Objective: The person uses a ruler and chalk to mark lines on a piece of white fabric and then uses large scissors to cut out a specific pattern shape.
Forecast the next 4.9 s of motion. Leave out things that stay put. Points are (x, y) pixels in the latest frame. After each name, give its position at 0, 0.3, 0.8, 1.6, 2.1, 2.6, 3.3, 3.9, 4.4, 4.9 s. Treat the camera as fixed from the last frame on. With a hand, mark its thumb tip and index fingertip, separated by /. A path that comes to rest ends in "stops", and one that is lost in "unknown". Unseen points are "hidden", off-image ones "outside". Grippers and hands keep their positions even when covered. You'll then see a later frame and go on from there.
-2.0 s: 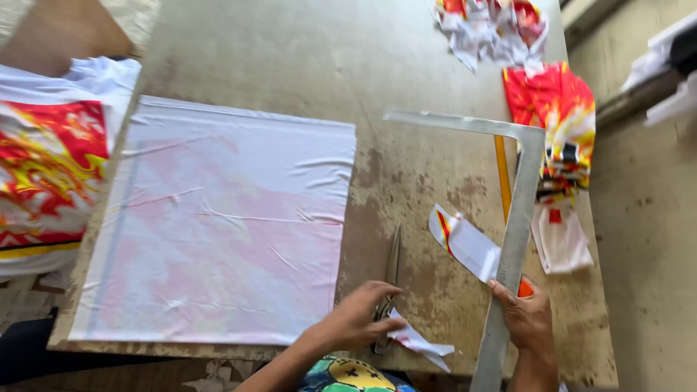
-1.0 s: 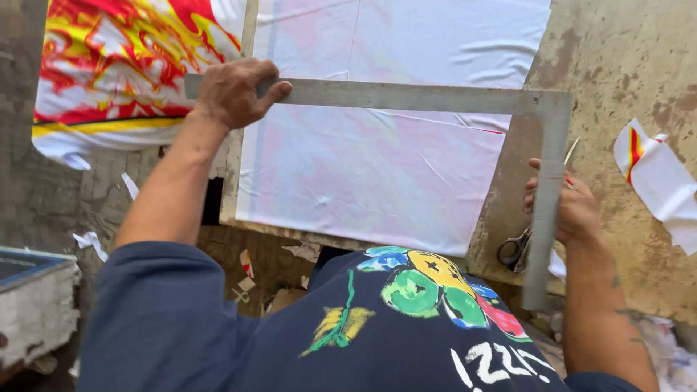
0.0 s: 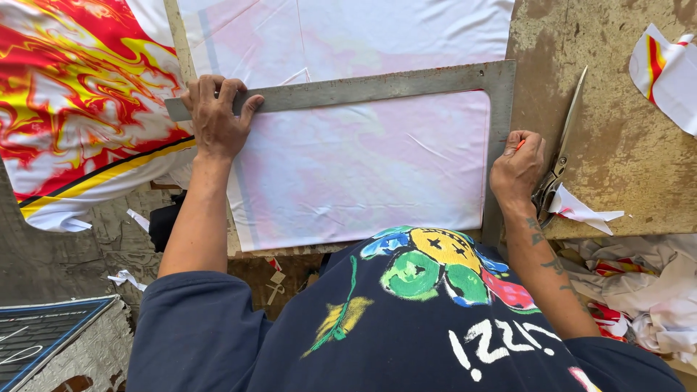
metal L-square ruler: (387, 85) (386, 87) (374, 90) (377, 90) (383, 90) (387, 87) outside outside stops
red-orange tailor's chalk: (521, 144) (520, 146) (474, 67) hidden hidden hidden hidden (662, 29) (421, 41) (396, 61)
left hand: (262, 93)/(243, 91) (264, 94)/(243, 91) (351, 127)/(340, 101) (359, 130)/(341, 100) (361, 132)/(340, 100) (367, 131)/(343, 100) (414, 222)/(404, 184) (282, 124)/(258, 102) (434, 97)/(433, 83) (471, 89)/(457, 63)
right hand: (518, 140)/(515, 139) (519, 137)/(517, 141) (468, 76)/(474, 46) (404, 77)/(393, 81) (530, 97)/(534, 113) (506, 98)/(531, 113) outside outside/(674, 19) (422, 44)/(420, 39) (399, 60)/(400, 56)

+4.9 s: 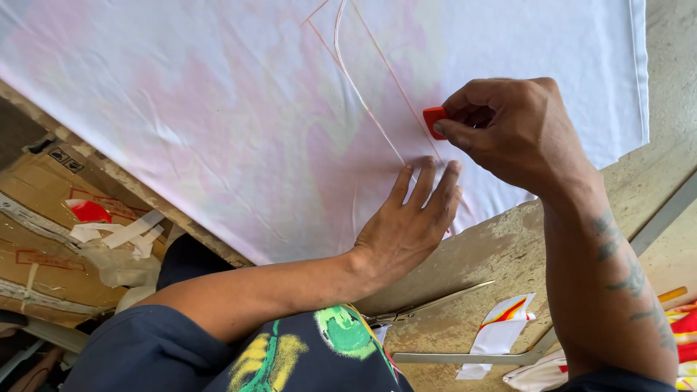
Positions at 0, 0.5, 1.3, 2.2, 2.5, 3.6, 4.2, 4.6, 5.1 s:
red-orange tailor's chalk: (436, 121) (431, 123) outside (602, 55) (535, 104) (413, 74) outside (514, 155) (547, 285)
left hand: (438, 217)/(459, 186) (439, 211)/(457, 182) (437, 211)/(456, 180) (440, 232)/(456, 205) (442, 240)/(464, 216) (455, 223)/(469, 199) (451, 227)/(470, 198) (451, 226)/(466, 200) (324, 246)/(349, 216)
right hand: (439, 126)/(444, 122) (437, 128)/(443, 126) outside (615, 49)/(612, 66) (535, 106)/(547, 96) (415, 78)/(428, 78) outside unknown

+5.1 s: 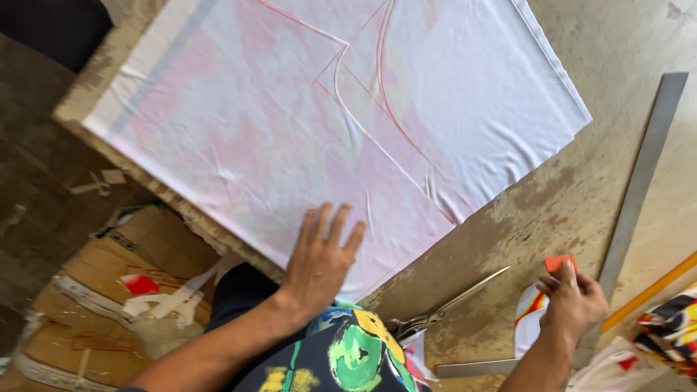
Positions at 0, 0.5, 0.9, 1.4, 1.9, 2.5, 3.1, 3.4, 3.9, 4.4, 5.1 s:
red-orange tailor's chalk: (560, 265) (560, 284) (560, 284) (560, 284) (560, 284) hidden hidden hidden hidden hidden hidden
large metal scissors: (438, 315) (432, 312) (449, 303) (540, 297) (603, 290) (518, 246) (509, 238) (491, 213) (467, 197) (451, 190) (407, 184)
small pointed white fabric scrap: (416, 354) (416, 354) (443, 338) (519, 324) (591, 292) hidden hidden hidden (546, 247) stops
left hand: (347, 250)/(364, 218) (328, 265)/(342, 218) (360, 269)/(370, 232) (384, 255)/(401, 249) (388, 257)/(403, 248) (383, 250)/(406, 246) (386, 250)/(405, 244) (385, 250)/(403, 244) (382, 261)/(397, 244) (383, 273)/(392, 245) (320, 214)/(324, 185)
right hand: (568, 256)/(572, 267) (398, 326)/(420, 320) (418, 342)/(447, 331) (559, 346)/(546, 296) (628, 346)/(608, 285) (552, 288)/(524, 246) (530, 286)/(518, 239) (505, 265)/(504, 219) (473, 250)/(479, 199) (452, 243)/(463, 194) (395, 233)/(415, 193)

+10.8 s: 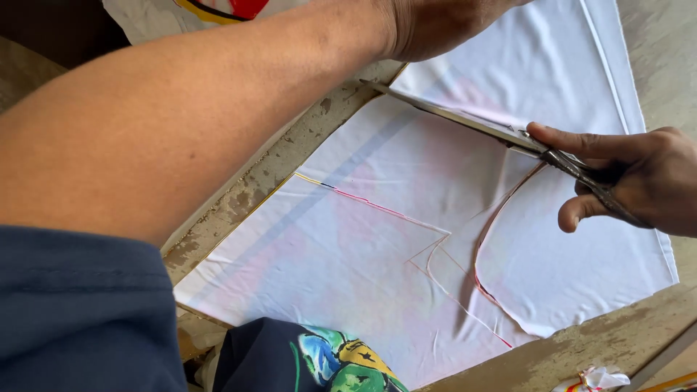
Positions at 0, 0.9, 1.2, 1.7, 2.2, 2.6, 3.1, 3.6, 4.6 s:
large metal scissors: (523, 142) outside outside outside outside outside outside outside outside
white fabric panel with faint pink print: (381, 245) (381, 245) (381, 245) (381, 245) (375, 242) (377, 243) (382, 288) (383, 290) (387, 291)
large white fabric offcut: hidden (552, 259) (563, 226) hidden hidden hidden hidden hidden hidden
right hand: (557, 218)/(540, 124) outside outside outside outside outside outside outside outside

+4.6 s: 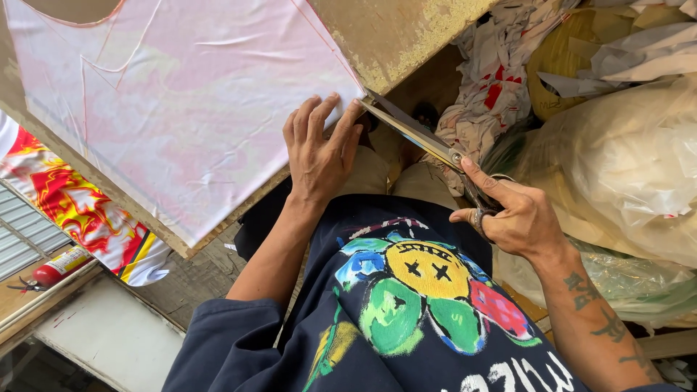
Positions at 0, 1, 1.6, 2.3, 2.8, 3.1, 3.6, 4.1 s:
large metal scissors: (450, 156) (445, 155) (451, 155) (450, 156) (449, 158) (450, 158) (447, 159) (421, 168)
white fabric panel with faint pink print: (191, 98) (184, 103) (184, 106) (184, 103) (183, 105) (183, 105) (182, 107) (182, 113)
right hand: (457, 216)/(467, 165) (451, 213)/(460, 165) (460, 212)/(467, 164) (457, 215)/(466, 166) (452, 218)/(463, 167) (456, 217)/(465, 168) (454, 220)/(464, 168) (414, 233)/(438, 178)

